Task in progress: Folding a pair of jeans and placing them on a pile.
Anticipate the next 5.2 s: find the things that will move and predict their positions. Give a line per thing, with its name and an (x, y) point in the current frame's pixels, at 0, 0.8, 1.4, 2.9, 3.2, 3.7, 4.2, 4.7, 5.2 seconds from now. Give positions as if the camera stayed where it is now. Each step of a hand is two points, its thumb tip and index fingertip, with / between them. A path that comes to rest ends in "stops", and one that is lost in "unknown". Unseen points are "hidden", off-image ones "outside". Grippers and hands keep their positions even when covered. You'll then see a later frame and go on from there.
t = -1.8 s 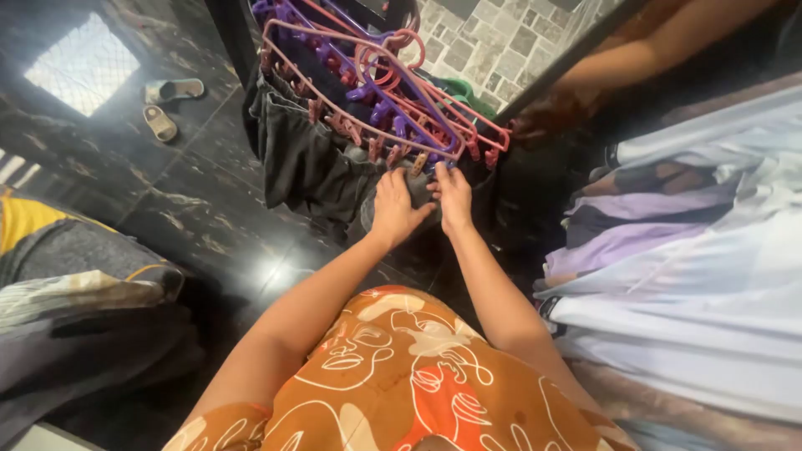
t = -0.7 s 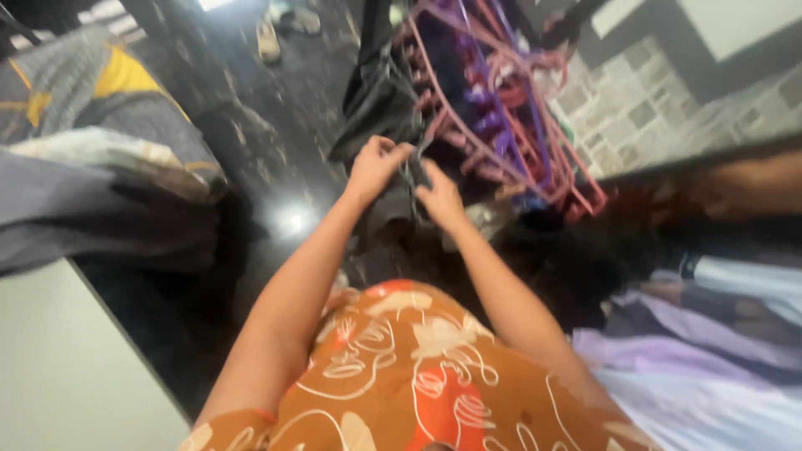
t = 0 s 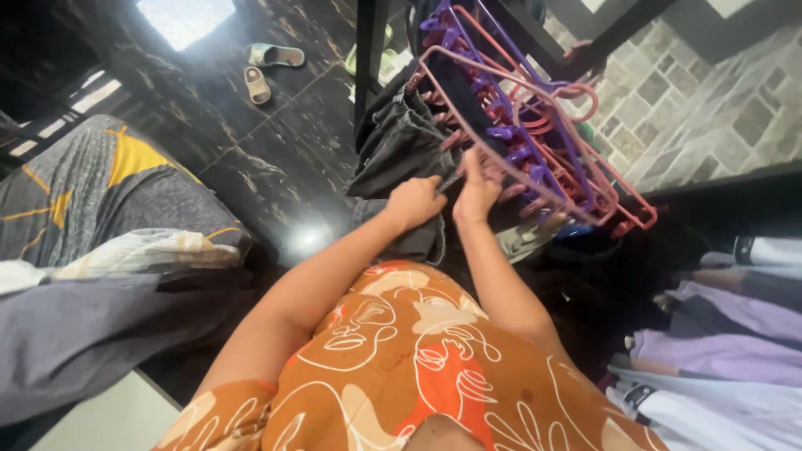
dark gray jeans: (401, 169) (393, 176) (366, 170) (369, 275) (376, 363) outside outside outside outside
left hand: (439, 200)/(433, 191) (395, 194)/(396, 183) (341, 183)/(338, 173) (309, 291)/(276, 283) (307, 406)/(286, 403) outside outside outside outside
right hand: (472, 151)/(474, 151) (467, 140)/(456, 136) (415, 83)/(416, 82) (405, 241)/(372, 230) (415, 319)/(374, 300) outside outside outside outside

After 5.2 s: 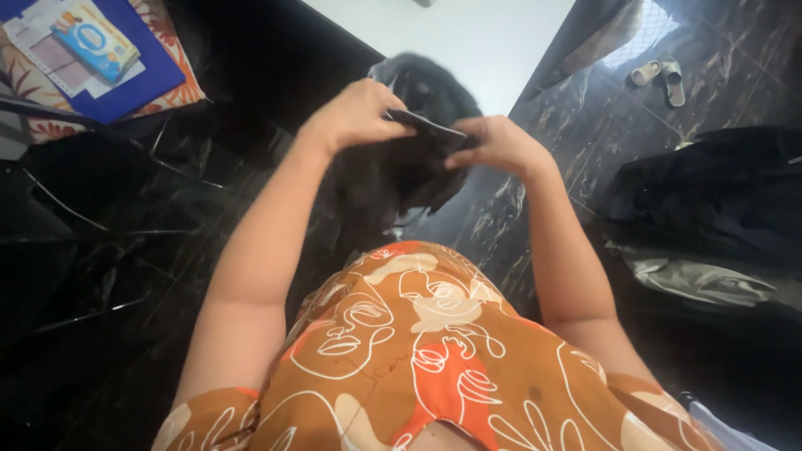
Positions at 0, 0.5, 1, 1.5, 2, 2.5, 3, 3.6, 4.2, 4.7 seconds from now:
dark gray jeans: (407, 144) (388, 161) (406, 169) (398, 152) (404, 152) (413, 228) (391, 149) (450, 148) (483, 235) (456, 229)
left hand: (408, 132)/(403, 120) (413, 161)/(393, 146) (322, 147)/(313, 138) (312, 112)/(310, 98) (320, 111)/(303, 84) (444, 241)/(444, 197) (413, 95)/(420, 92) (448, 137)/(476, 131) (445, 214)/(462, 218) (337, 256)/(353, 245)
right hand: (452, 156)/(451, 132) (429, 154)/(421, 136) (505, 156)/(489, 148) (495, 135)/(507, 131) (518, 162)/(521, 147) (524, 184)/(533, 157) (427, 169)/(433, 139) (499, 219)/(491, 200) (596, 276)/(596, 231) (585, 280)/(579, 234)

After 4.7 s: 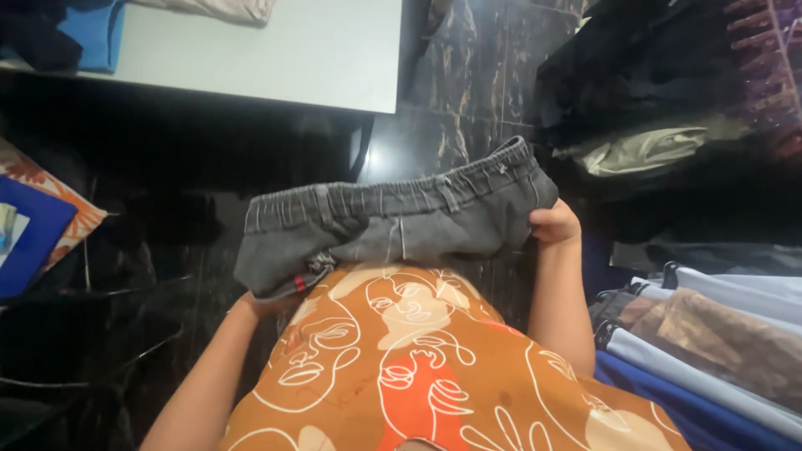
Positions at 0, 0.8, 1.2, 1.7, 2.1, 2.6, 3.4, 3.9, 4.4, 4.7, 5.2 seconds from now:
dark gray jeans: (401, 228) (381, 185) (358, 164) (325, 157) (307, 145) (266, 174) outside (256, 13) (262, 19) (259, 27) (265, 40)
left hand: (313, 302)/(323, 283) (319, 175)/(337, 161) (289, 153)/(294, 131) (283, 130)/(304, 119) (181, 120)/(222, 98) (207, 158)/(182, 104) outside (300, 99)/(307, 43) (248, 33)/(242, 16) (277, 54)/(254, 33) (294, 101)/(297, 102)
right hand: (534, 217)/(511, 175) (456, 201)/(447, 174) (467, 144)/(466, 128) (409, 173)/(423, 143) (355, 189)/(347, 182) (333, 158)/(301, 129) outside (344, 54)/(353, 27) (349, 51)/(346, 6) (314, 30)/(317, 19) (318, 60)/(300, 40)

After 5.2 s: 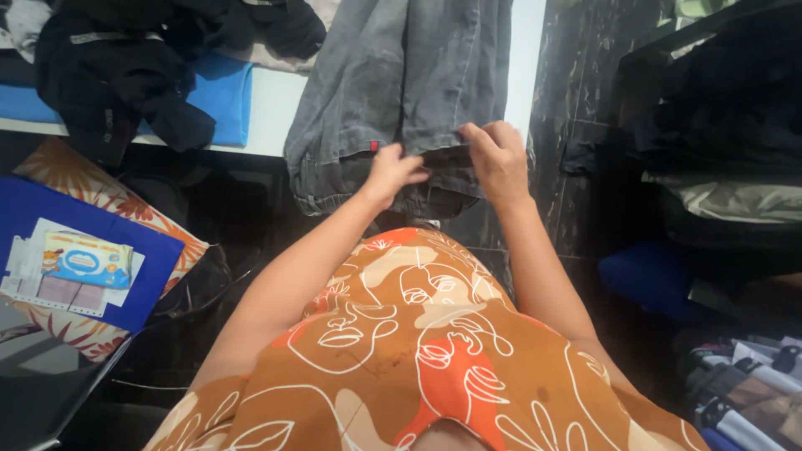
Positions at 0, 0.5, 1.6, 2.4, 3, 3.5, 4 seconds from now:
dark gray jeans: (401, 100) (401, 104) (397, 113) (395, 113) (391, 125) (388, 117) (393, 117)
left hand: (423, 161)/(422, 158) (408, 140)/(416, 130) (397, 173)/(388, 143) (381, 196)/(399, 169) (355, 171)/(362, 150) (383, 142)/(383, 126) (403, 171)/(390, 182)
right hand: (475, 144)/(463, 128) (443, 168)/(441, 132) (555, 91)/(547, 58) (520, 62)/(516, 34) (459, 94)/(465, 92) (398, 168)/(414, 146) (459, 144)/(467, 132)

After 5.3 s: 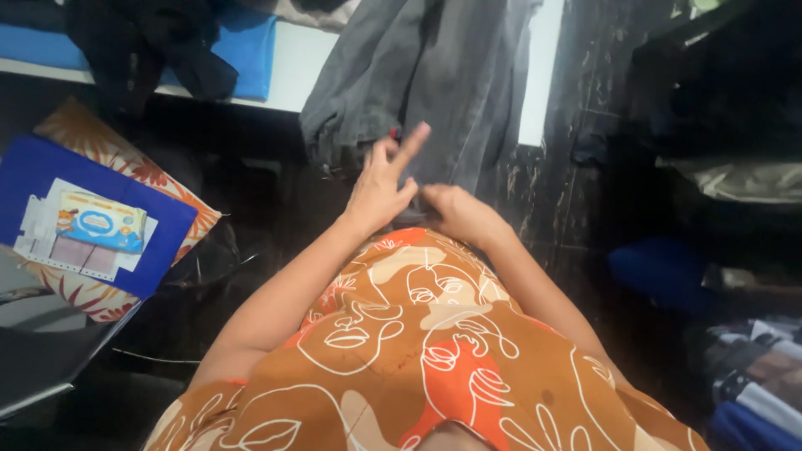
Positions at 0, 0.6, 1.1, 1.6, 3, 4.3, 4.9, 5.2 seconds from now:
dark gray jeans: (426, 100) (456, 294) (511, 327) (512, 367) (441, 384) (494, 318) (495, 306) (478, 301)
left hand: (409, 180)/(412, 120) (435, 300)/(459, 282) (494, 297)/(516, 300) (499, 322)/(517, 327) (406, 343)/(393, 328) (467, 319)/(480, 301) (459, 307)/(466, 291) (428, 344)/(443, 298)
right hand: (429, 221)/(422, 203) (491, 301)/(477, 289) (523, 317)/(547, 302) (554, 363)/(588, 362) (475, 444)/(475, 420) (569, 314)/(550, 274) (547, 338)/(560, 298) (504, 310)/(503, 296)

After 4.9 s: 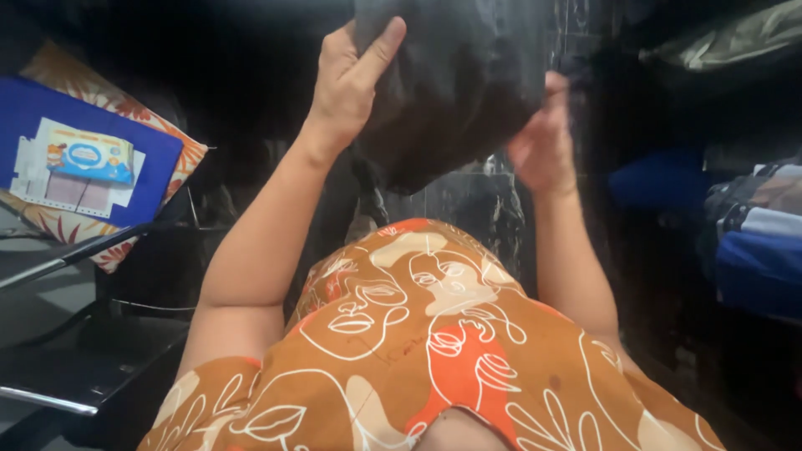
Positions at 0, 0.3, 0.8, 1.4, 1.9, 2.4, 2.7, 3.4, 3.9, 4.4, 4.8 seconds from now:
dark gray jeans: (451, 81) (437, 92) (466, 129) (447, 102) (446, 130) (478, 163) (481, 173) outside outside outside outside
left hand: (402, 39)/(412, 42) (377, 88)/(389, 49) (423, 127)/(423, 118) (423, 75)/(424, 28) (400, 78)/(372, 28) (407, 209)/(418, 184) (429, 228)/(452, 190) (390, 41)/(396, 35) outside outside outside
right hand: (515, 130)/(524, 91) (475, 134)/(473, 123) (543, 75)/(539, 62) (493, 136)/(493, 97) (504, 123)/(506, 93) (552, 247)/(542, 177) (567, 214)/(552, 187) outside outside outside outside

